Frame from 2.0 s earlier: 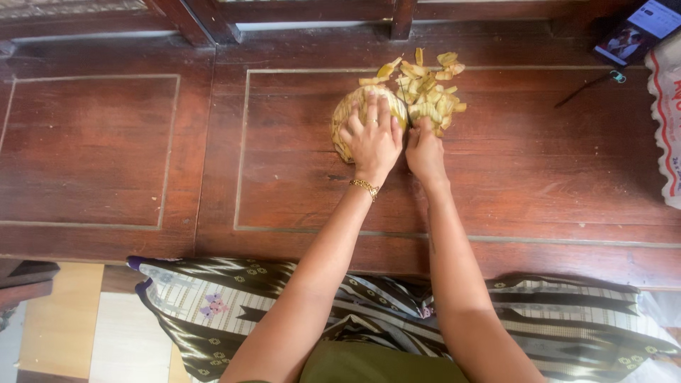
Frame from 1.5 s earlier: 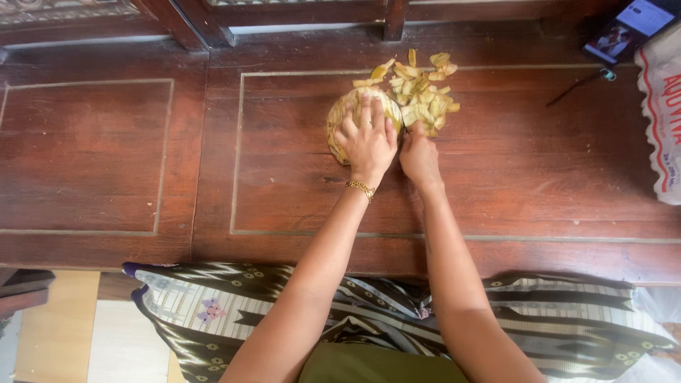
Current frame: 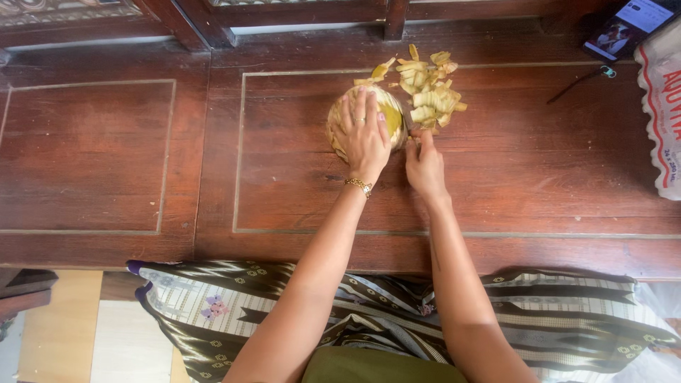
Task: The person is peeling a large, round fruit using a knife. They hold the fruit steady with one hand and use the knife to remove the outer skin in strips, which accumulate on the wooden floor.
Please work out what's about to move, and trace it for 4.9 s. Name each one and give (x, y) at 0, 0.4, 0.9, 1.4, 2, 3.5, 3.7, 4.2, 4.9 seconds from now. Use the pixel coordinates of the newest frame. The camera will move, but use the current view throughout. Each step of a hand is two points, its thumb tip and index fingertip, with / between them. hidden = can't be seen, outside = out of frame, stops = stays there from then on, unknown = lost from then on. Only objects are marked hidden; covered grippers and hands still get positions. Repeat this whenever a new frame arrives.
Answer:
dark-bladed knife: (409, 129) (407, 141) (396, 127) (397, 121) (399, 114) (401, 134) (401, 123) (406, 133) (404, 132)
left hand: (380, 116)/(372, 95) (380, 115)/(371, 92) (380, 116)/(372, 93) (381, 114)/(371, 90) (381, 116)/(371, 92) (396, 116)/(371, 92) stops
right hand: (411, 145)/(414, 136) (408, 155)/(414, 145) (399, 150)/(403, 140) (400, 137)/(404, 133) (403, 128)/(405, 127) (404, 159)/(407, 150) (403, 141)/(405, 133) (411, 150)/(412, 142) (411, 148)/(413, 141)

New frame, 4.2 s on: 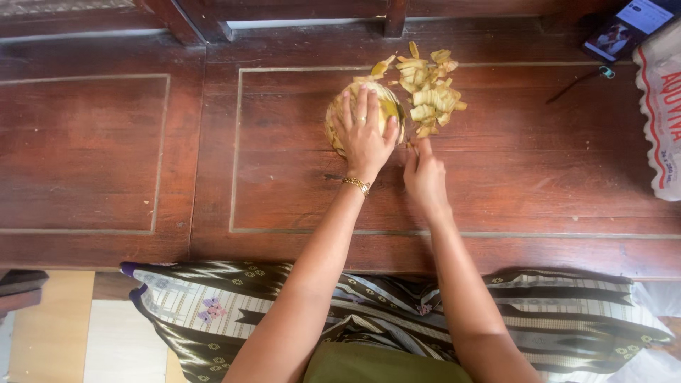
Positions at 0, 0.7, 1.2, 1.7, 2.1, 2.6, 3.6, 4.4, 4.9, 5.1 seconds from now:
dark-bladed knife: (408, 133) (405, 132) (402, 114) (405, 122) (405, 104) (403, 115) (404, 112) (405, 117) (404, 117) (408, 123)
right hand: (412, 150)/(413, 142) (412, 148)/(414, 141) (410, 122)/(408, 120) (407, 143)/(413, 139) (414, 124)/(409, 129) (406, 127)/(411, 122) (408, 120)/(414, 114) (409, 132)/(416, 129) (402, 128)/(413, 121) (409, 140)/(418, 136)

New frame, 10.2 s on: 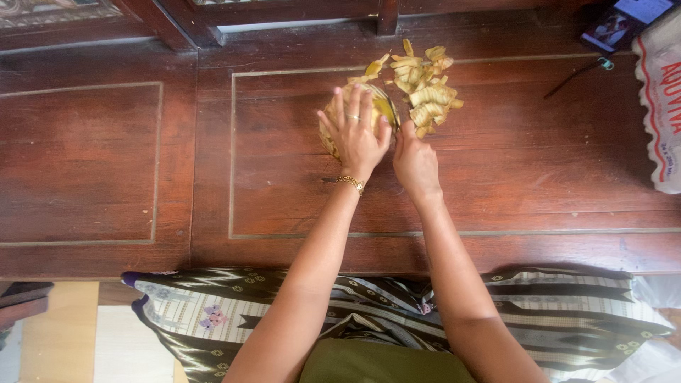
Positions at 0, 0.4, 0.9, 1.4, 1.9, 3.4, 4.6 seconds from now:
dark-bladed knife: (397, 119) (396, 117) (402, 132) (399, 112) (402, 136) (399, 126) (398, 122)
right hand: (402, 131)/(403, 137) (398, 132)/(403, 132) (408, 150)/(412, 144) (408, 128)/(411, 121) (408, 158)/(410, 154) (400, 144)/(404, 144) (402, 135)/(408, 135)

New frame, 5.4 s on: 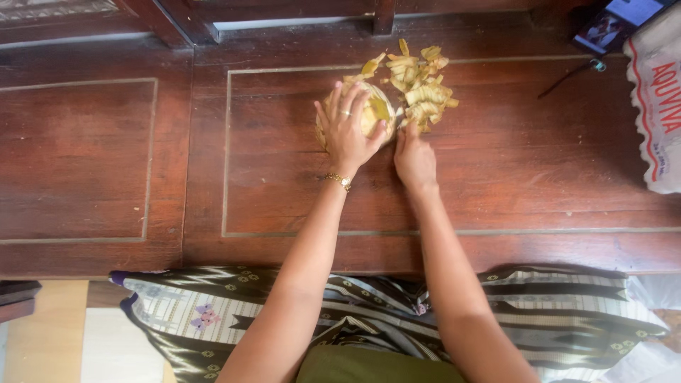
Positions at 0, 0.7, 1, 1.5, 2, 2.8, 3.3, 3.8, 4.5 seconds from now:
dark-bladed knife: (398, 121) (385, 131) (382, 123) (380, 106) (385, 120) (388, 120) (391, 107) (393, 124) (380, 104)
left hand: (385, 117)/(367, 92) (366, 110)/(353, 85) (365, 110)/(353, 84) (367, 107)/(353, 81) (376, 109)/(353, 81) (375, 107)/(353, 81) (376, 107)/(354, 81) (387, 115)/(354, 84) (375, 112)/(358, 87)
right hand: (403, 133)/(406, 134) (398, 156)/(400, 152) (392, 149)/(396, 144) (390, 130)/(393, 128) (395, 145)/(398, 143) (395, 144)/(398, 137) (400, 127)/(397, 132) (398, 144)/(402, 143) (389, 129)/(393, 128)

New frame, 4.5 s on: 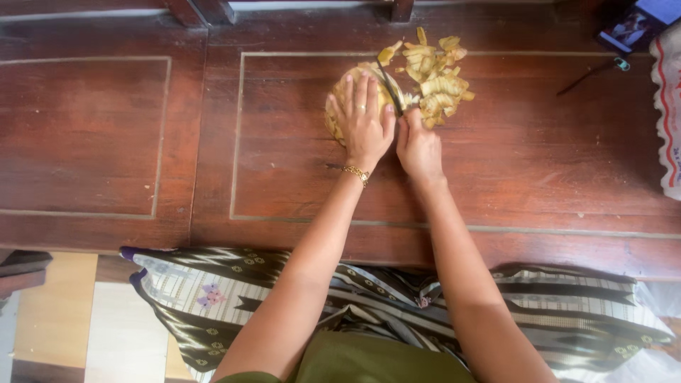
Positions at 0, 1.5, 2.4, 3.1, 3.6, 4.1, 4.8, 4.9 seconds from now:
dark-bladed knife: (394, 96) (392, 102) (398, 90) (395, 95) (395, 96) (401, 115) (397, 110) (396, 100)
right hand: (402, 122)/(406, 121) (398, 122)/(401, 110) (408, 116)/(407, 113) (402, 111)/(401, 102) (396, 115)/(403, 104) (409, 141)/(411, 133) (402, 142)/(405, 128) (400, 127)/(402, 119)

